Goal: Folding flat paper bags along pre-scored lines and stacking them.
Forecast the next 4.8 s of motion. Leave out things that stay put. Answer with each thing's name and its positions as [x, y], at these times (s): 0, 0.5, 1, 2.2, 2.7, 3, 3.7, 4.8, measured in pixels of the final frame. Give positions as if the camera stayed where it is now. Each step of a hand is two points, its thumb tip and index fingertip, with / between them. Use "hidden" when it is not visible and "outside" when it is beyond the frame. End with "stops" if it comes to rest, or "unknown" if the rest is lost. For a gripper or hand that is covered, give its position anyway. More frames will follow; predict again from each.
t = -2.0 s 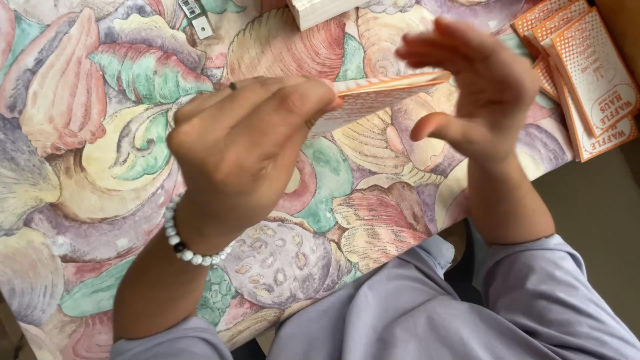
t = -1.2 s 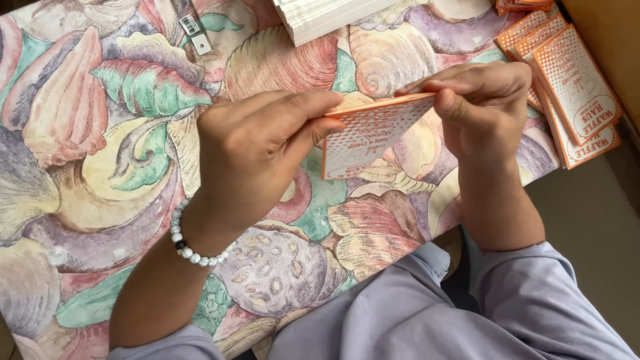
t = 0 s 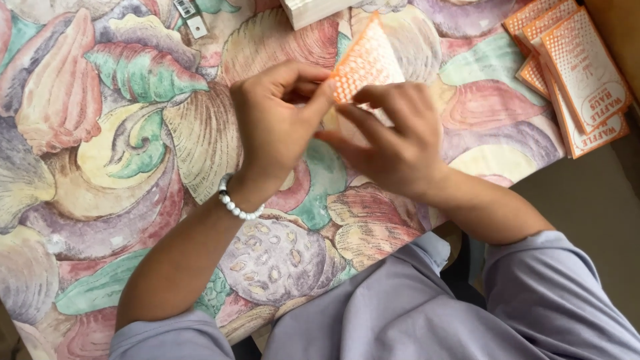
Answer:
folded orange-and-white Waffle Haus paper bag: [368, 72] [369, 113] [363, 125] [367, 125] [367, 123] [368, 122] [360, 130] [366, 128]
left hand: [336, 78]/[335, 75] [306, 108]/[299, 109] [325, 162]/[322, 148] [327, 167]/[324, 131] [327, 164]/[324, 130] [326, 165]/[324, 131] [326, 168]/[325, 126] [346, 127]/[335, 87]
right hand: [313, 128]/[341, 108] [333, 139]/[341, 143] [344, 166]/[340, 168] [393, 160]/[384, 149] [407, 155]/[395, 146] [408, 158]/[396, 147] [338, 118]/[329, 97] [396, 155]/[393, 149]

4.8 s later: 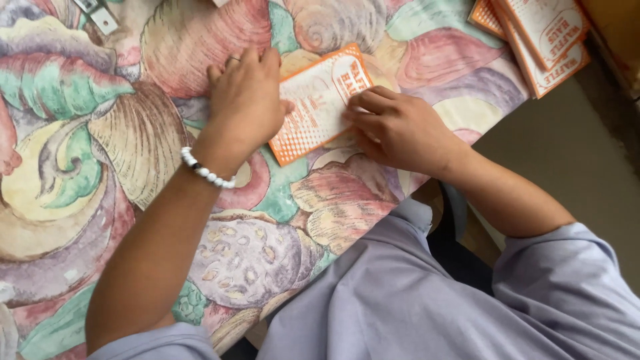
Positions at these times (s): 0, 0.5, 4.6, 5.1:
folded orange-and-white Waffle Haus paper bag: [318, 104] [345, 93] hidden hidden
left hand: [298, 107]/[277, 65] [326, 82]/[321, 71] outside outside
right hand: [354, 128]/[350, 122] [412, 59]/[448, 63] unknown

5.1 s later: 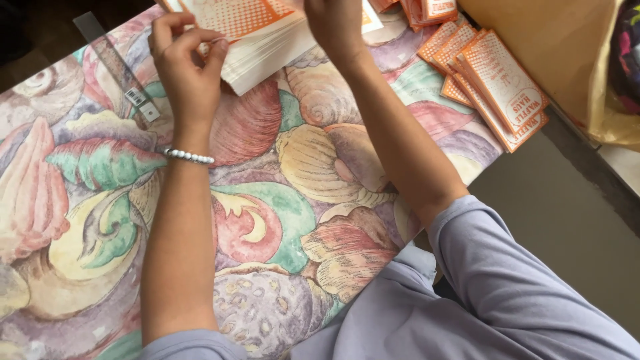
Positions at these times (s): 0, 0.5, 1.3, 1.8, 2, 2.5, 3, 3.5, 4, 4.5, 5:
unfolded white Waffle Haus bag sheet: [240, 12] [232, 27] [242, 124] [241, 105] [244, 96] [248, 87] [245, 97] [247, 85] stops
left hand: [224, 39]/[220, 38] [221, 20]/[213, 20] [172, 110]/[163, 101] [190, 112]/[148, 93] [191, 112]/[171, 98] [182, 110]/[170, 94] [171, 115]/[162, 93] [184, 115]/[185, 101] [182, 118]/[183, 111] [186, 120]/[188, 108] [191, 117]/[180, 97]

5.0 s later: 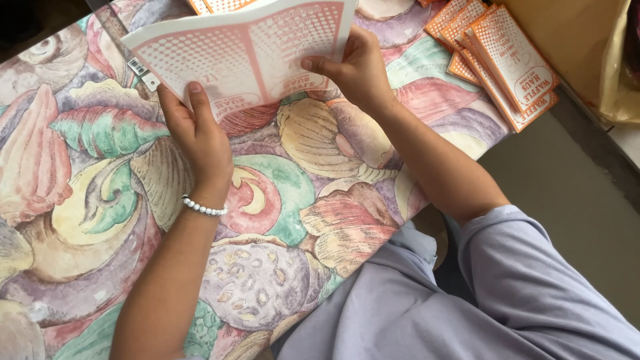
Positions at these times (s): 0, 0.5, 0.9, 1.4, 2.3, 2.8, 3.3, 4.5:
unfolded white Waffle Haus bag sheet: [252, 58] [253, 57] [244, 52] [243, 56] [246, 59] [239, 65] [297, 150] [312, 159]
left hand: [191, 84]/[180, 65] [195, 86]/[181, 63] [189, 86]/[182, 67] [184, 90]/[177, 69] [192, 92]/[199, 89] [190, 96]/[202, 95] [251, 198]/[259, 186] [242, 136]/[240, 134]
right hand: [301, 65]/[310, 41] [302, 60]/[307, 44] [302, 62]/[302, 44] [298, 70]/[300, 56] unknown

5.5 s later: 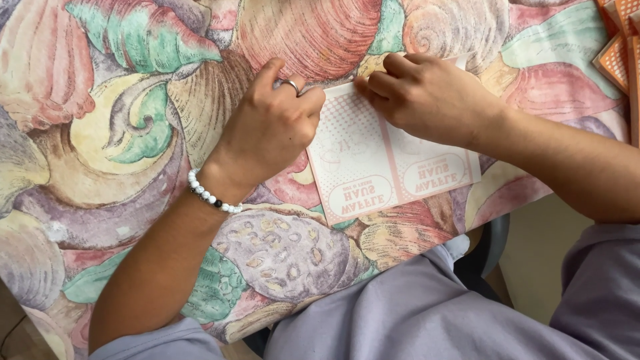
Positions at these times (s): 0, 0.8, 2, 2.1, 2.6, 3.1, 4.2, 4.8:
left hand: [311, 105]/[290, 129] [307, 94]/[294, 124] [334, 130]/[339, 90] [332, 129]/[338, 86] [331, 128]/[334, 88] [331, 132]/[335, 90] [336, 129]/[338, 90] [332, 133]/[338, 87]
right hand: [383, 89]/[357, 78] [381, 89]/[344, 84] [434, 65]/[408, 51] [452, 56]/[427, 42] [515, 22]/[490, 8] [583, 4]/outside [416, 66]/[420, 72] [434, 57]/[442, 59]

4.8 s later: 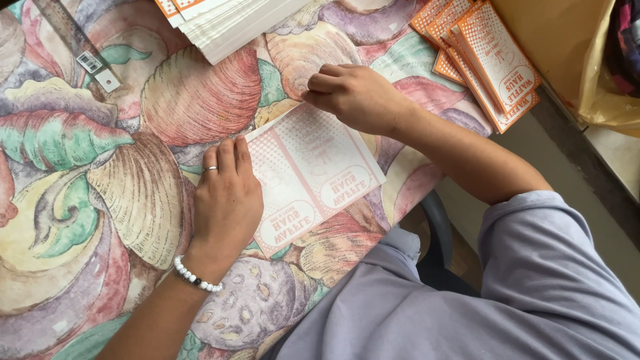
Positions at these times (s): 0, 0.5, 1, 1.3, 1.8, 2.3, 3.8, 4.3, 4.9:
left hand: [249, 175]/[240, 137] [248, 172]/[237, 136] [248, 175]/[248, 135] [253, 177]/[247, 135] [248, 173]/[248, 135] [250, 170]/[252, 129] [254, 167]/[259, 126] stops
right hand: [309, 96]/[316, 96] [318, 110]/[302, 109] [317, 113]/[303, 109] [310, 112]/[310, 109] [324, 109]/[306, 107] [326, 104]/[291, 109] [307, 109]/[309, 103] [314, 110]/[318, 106] [325, 99]/[301, 101]

